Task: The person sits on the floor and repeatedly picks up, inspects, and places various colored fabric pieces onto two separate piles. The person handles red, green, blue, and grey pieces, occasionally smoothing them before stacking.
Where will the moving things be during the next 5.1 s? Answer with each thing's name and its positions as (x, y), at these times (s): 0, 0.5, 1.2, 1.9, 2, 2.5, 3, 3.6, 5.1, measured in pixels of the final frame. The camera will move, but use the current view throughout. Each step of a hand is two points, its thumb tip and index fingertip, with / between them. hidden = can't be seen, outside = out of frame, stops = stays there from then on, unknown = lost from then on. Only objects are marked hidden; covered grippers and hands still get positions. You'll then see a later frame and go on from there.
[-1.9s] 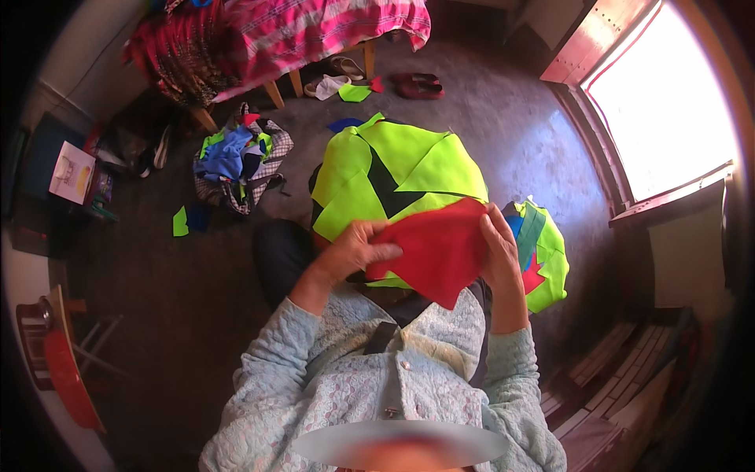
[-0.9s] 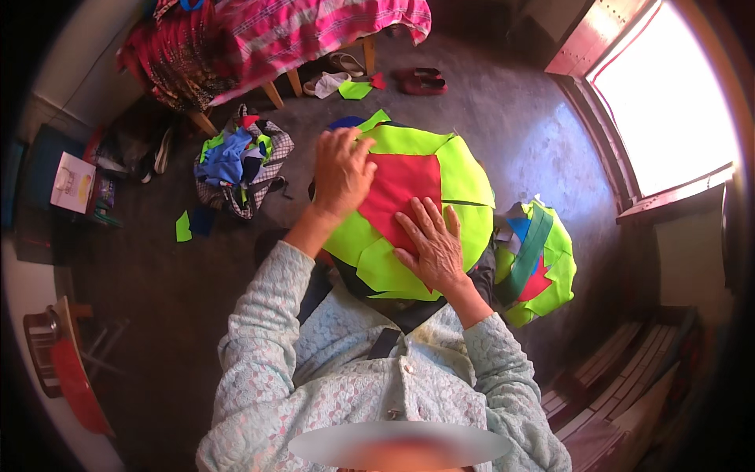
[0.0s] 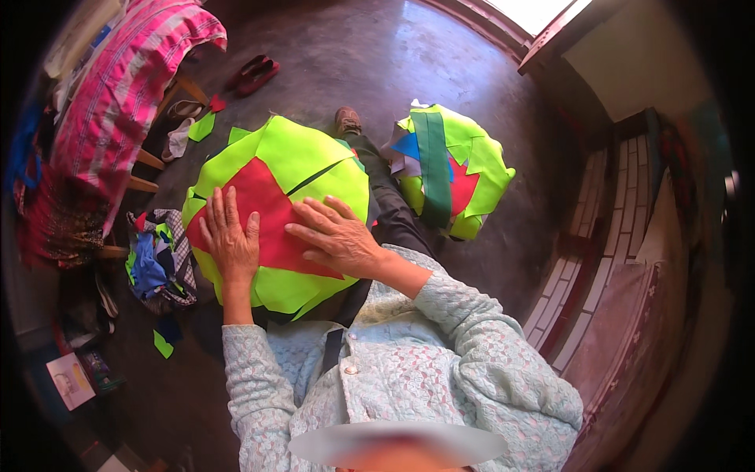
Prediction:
dark green fabric strip: (433, 163) (433, 163) (435, 158) (439, 147) (445, 158) (357, 262) (262, 217) (235, 168) (238, 159)
right hand: (307, 256)/(291, 227) (435, 205)/(445, 191) (447, 193)/(451, 194) (467, 175)/(466, 159) (467, 163)/(467, 141) (415, 250)/(404, 217) (352, 184)/(352, 164) (290, 119)/(278, 116) (259, 182)/(253, 145)

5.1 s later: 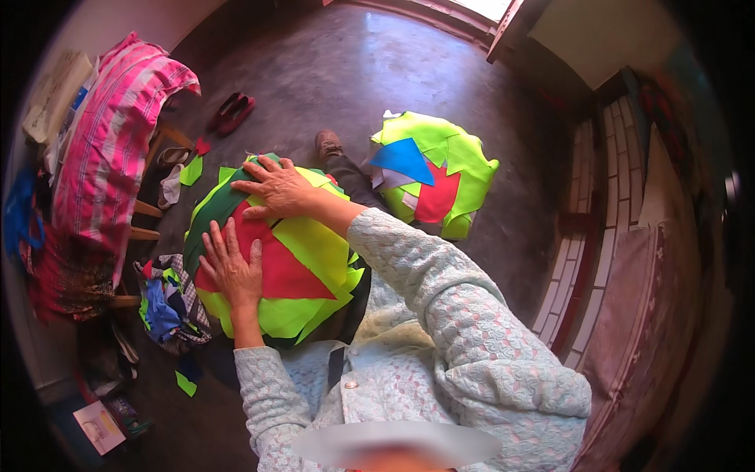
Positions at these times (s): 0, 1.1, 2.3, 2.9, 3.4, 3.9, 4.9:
neon green fabric piece: (474, 189) (472, 174) (431, 161) (267, 216) (278, 209) stops
right hand: (246, 218)/(236, 184) (461, 180)/(477, 173) (466, 154)/(447, 143) (297, 249)/(293, 222) (273, 243)/(259, 208) (295, 219)/(284, 188) (409, 152)/(411, 153)

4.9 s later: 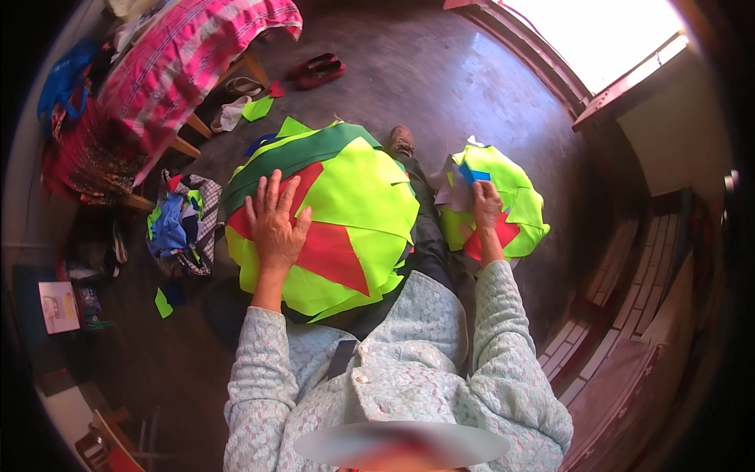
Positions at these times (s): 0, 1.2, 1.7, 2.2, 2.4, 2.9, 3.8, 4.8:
blue triangular fabric piece: (474, 176) (289, 291) (247, 233) (245, 230) (240, 238) stops
large neon green fabric piece: (501, 169) (501, 169) (501, 169) (501, 169) (501, 169) (501, 169) (499, 173) (481, 187)
left hand: (306, 210)/(297, 178) (280, 277)/(286, 271) (250, 248)/(256, 227) (248, 246)/(250, 233) (248, 246)/(249, 234) (265, 253)/(256, 233) (271, 240)/(247, 216) (277, 237)/(252, 214)
right hand: (478, 184)/(479, 185) (352, 272)/(344, 262) (433, 239)/(421, 238) (422, 238)/(415, 238) (420, 237)/(413, 239) (451, 224)/(442, 223) (466, 184)/(481, 165) (517, 186)/(509, 173)

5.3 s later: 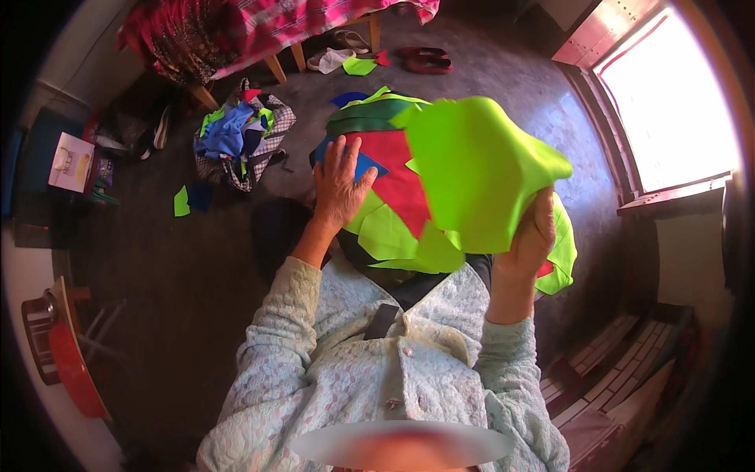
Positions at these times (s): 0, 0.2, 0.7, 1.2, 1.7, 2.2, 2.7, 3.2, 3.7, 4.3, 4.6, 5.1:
large neon green fabric piece: (478, 175) (422, 182) (405, 223) (395, 224) (380, 221) stops
neon green fabric piece: hidden hidden hidden hidden (564, 256) (564, 256) (564, 256) (568, 252) (580, 239) (482, 228) (458, 233) (470, 139)
left hand: (372, 172)/(356, 142) (345, 167)/(342, 151) (361, 207)/(352, 179) (354, 196)/(351, 169) (408, 196)/(410, 168) (410, 204)/(410, 173) (407, 205)/(406, 173) (409, 207)/(406, 175) (412, 206)/(413, 175) (444, 238)/(453, 233) (439, 237)/(445, 204) (458, 148)/(463, 119)
right hand: (550, 192)/(538, 161) (493, 198)/(481, 176) (445, 230)/(456, 210) (436, 250)/(437, 237) (420, 236)/(442, 198) (444, 237)/(466, 206) (539, 272)/(560, 262) (555, 258)/(561, 253) (595, 255)/(593, 244) (522, 235)/(506, 213) (518, 245)/(502, 223) (494, 256)/(483, 245)

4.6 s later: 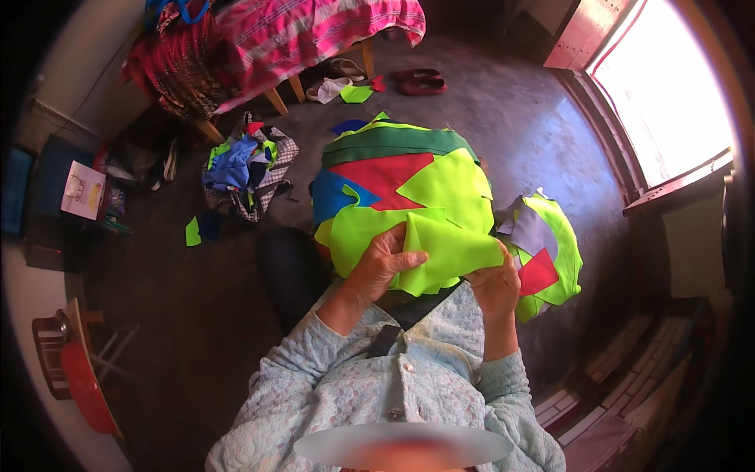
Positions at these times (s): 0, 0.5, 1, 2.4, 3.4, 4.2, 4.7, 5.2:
neon green fabric piece: (446, 251) (442, 161) (415, 168) stops
small red fabric piece: (537, 273) (537, 273) (537, 273) (528, 274) (523, 232) (386, 160) (373, 162) (371, 161)
left hand: (427, 256)/(433, 224) (435, 171)/(440, 142) (388, 169)/(382, 155) (414, 189)/(412, 155) (453, 239)/(461, 210) (373, 164)/(371, 143) (341, 154)/(333, 144) (336, 165)/(339, 161)
right hand: (513, 257)/(494, 238) (495, 271)/(484, 261) (487, 268)/(479, 260) (545, 272)/(552, 269) (546, 248)/(546, 228) (514, 264)/(512, 267) (499, 269)/(498, 272) (494, 270)/(493, 272)

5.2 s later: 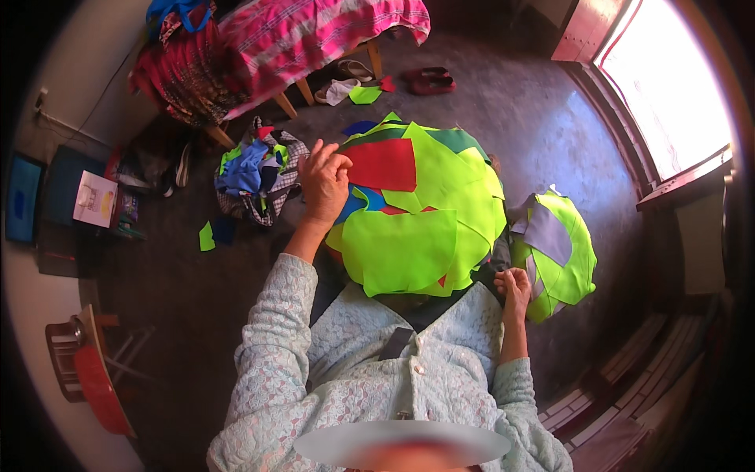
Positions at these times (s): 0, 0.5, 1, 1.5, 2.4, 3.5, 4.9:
neon green triangular fabric piece: (576, 265) (576, 265) (576, 265) (570, 285) (575, 273) (378, 204) (404, 207)
left hand: (345, 169)/(347, 165) (388, 185)/(376, 151) (380, 185)/(371, 153) (382, 185)/(372, 152) (395, 185)/(381, 154) (369, 210)/(359, 178) (391, 204)/(387, 173)
right hand: (507, 270)/(506, 272) (501, 270)/(498, 272) (558, 294)/(560, 296) (561, 297)/(562, 302) (593, 277)/(592, 271) (435, 234)/(447, 201) (484, 232)/(493, 212)

